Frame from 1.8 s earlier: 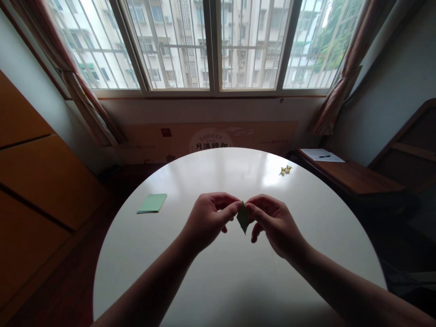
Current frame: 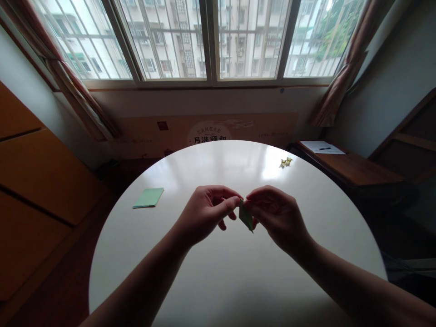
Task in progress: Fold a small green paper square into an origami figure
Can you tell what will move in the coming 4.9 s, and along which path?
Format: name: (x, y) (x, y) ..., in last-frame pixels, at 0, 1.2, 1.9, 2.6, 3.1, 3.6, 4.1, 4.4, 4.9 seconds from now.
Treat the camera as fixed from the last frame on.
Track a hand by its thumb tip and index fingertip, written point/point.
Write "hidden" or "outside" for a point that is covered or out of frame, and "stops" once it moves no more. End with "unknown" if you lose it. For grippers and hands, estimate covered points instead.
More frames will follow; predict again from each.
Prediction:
folded green origami paper: (246, 216) (244, 216) (246, 215) (243, 218) (246, 211) (245, 220) (242, 213) (241, 211) (242, 206)
left hand: (242, 202)/(244, 204) (241, 206)/(239, 206) (241, 202)/(243, 204) (238, 207)/(236, 209) (233, 193)/(235, 205) (237, 201)/(232, 217) (236, 198)/(230, 214) (236, 197)/(231, 214) (241, 204)/(243, 198)
right hand: (244, 208)/(248, 204) (242, 207)/(239, 205) (245, 205)/(243, 202) (240, 210)/(237, 207) (244, 201)/(241, 207) (239, 208)/(237, 213) (235, 213)/(233, 218) (237, 212)/(238, 220) (240, 211)/(241, 219)

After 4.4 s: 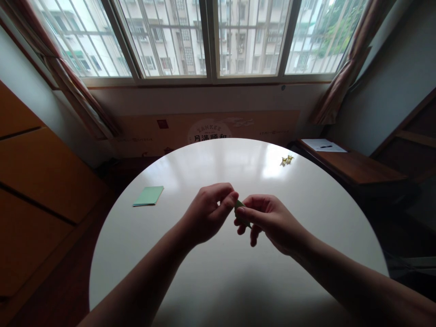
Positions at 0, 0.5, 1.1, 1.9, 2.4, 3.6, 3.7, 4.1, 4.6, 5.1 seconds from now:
folded green origami paper: (241, 209) (242, 204) (240, 207) (241, 208) (244, 214) (243, 213) (243, 212) (246, 200) (239, 204) (237, 212)
left hand: (236, 195)/(231, 212) (241, 202)/(243, 196) (237, 205)/(233, 207) (241, 201)/(228, 220) (236, 205)/(229, 220) (234, 203)/(232, 214) (235, 203)/(232, 213) (243, 197)/(244, 202) (241, 197)/(238, 206) (244, 204)/(238, 211)
right hand: (237, 210)/(238, 218) (240, 209)/(241, 217) (239, 206)/(235, 217) (237, 210)/(235, 214) (241, 203)/(236, 215) (241, 208)/(244, 215) (241, 207)/(244, 214) (248, 194)/(251, 204) (241, 200)/(244, 210) (239, 205)/(243, 209)

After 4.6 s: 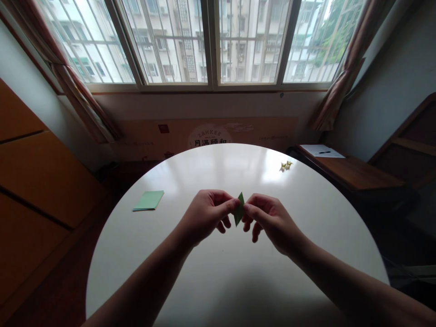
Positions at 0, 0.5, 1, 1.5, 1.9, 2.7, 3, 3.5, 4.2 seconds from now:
folded green origami paper: (239, 210) (237, 218) (241, 219) (237, 221) (241, 214) (241, 212) (243, 214) (241, 210) (246, 214)
left hand: (242, 203)/(238, 212) (244, 210)/(238, 217) (243, 208)/(244, 216) (244, 211)/(241, 217) (238, 212)/(238, 213) (239, 209)/(238, 216) (239, 216)/(240, 221) (235, 209)/(235, 215) (239, 204)/(242, 206)
right hand: (242, 206)/(244, 216) (239, 211)/(243, 215) (242, 203)/(247, 211) (239, 209)/(241, 213) (242, 209)/(242, 213) (241, 208)/(242, 209) (244, 216)/(244, 219) (247, 207)/(246, 209) (242, 206)/(244, 211)

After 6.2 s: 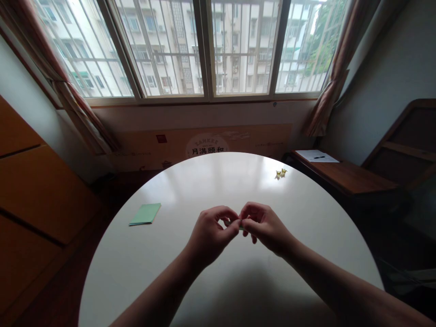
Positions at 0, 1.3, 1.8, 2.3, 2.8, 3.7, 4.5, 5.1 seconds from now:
folded green origami paper: (240, 225) (236, 222) (236, 217) (235, 216) (231, 216) (235, 223) (241, 216) (241, 213)
left hand: (238, 222)/(240, 227) (236, 216)/(235, 222) (235, 223)/(237, 232) (233, 220)/(235, 226) (229, 218)/(228, 222) (232, 219)/(232, 225) (239, 221)/(237, 222) (231, 220)/(236, 222)
right hand: (240, 224)/(241, 224) (233, 227)/(236, 230) (236, 231)/(236, 232) (240, 232)/(237, 232) (236, 216)/(232, 216) (232, 223)/(235, 228) (239, 219)/(236, 222) (238, 219)/(238, 218)

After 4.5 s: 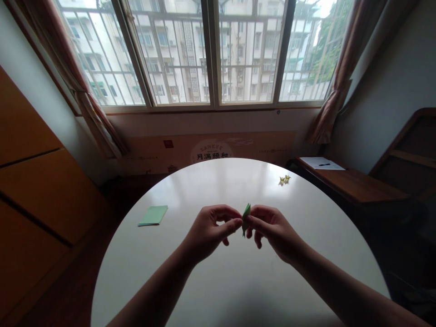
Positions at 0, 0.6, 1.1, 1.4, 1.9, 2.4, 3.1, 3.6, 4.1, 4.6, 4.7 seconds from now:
left hand: (244, 222)/(243, 223) (237, 221)/(242, 222) (243, 222)/(246, 223) (239, 219)/(242, 213) (241, 221)/(247, 220) (239, 222)/(248, 221) (245, 221)/(250, 222) (243, 228)/(244, 228) (241, 224)/(241, 225) (237, 222)/(238, 224) (237, 221)/(238, 224)

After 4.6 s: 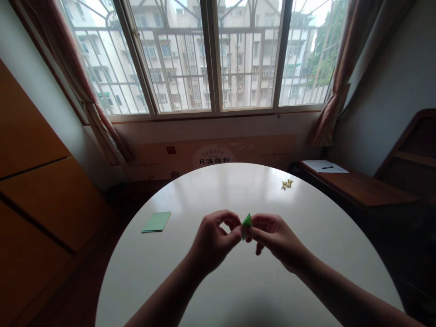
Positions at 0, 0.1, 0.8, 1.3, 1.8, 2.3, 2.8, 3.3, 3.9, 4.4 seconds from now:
left hand: (241, 228)/(242, 230) (240, 227)/(241, 230) (248, 229)/(240, 225) (246, 231)/(242, 228) (246, 228)/(247, 227) (245, 230)/(248, 227) (252, 231)/(249, 228) (251, 230)/(247, 229) (250, 231)/(241, 228) (247, 226)/(247, 226)
right hand: (243, 231)/(239, 231) (243, 232)/(238, 229) (246, 233)/(245, 238) (247, 233)/(246, 238) (247, 230)/(247, 230) (248, 231)/(245, 231) (247, 228)/(247, 233) stops

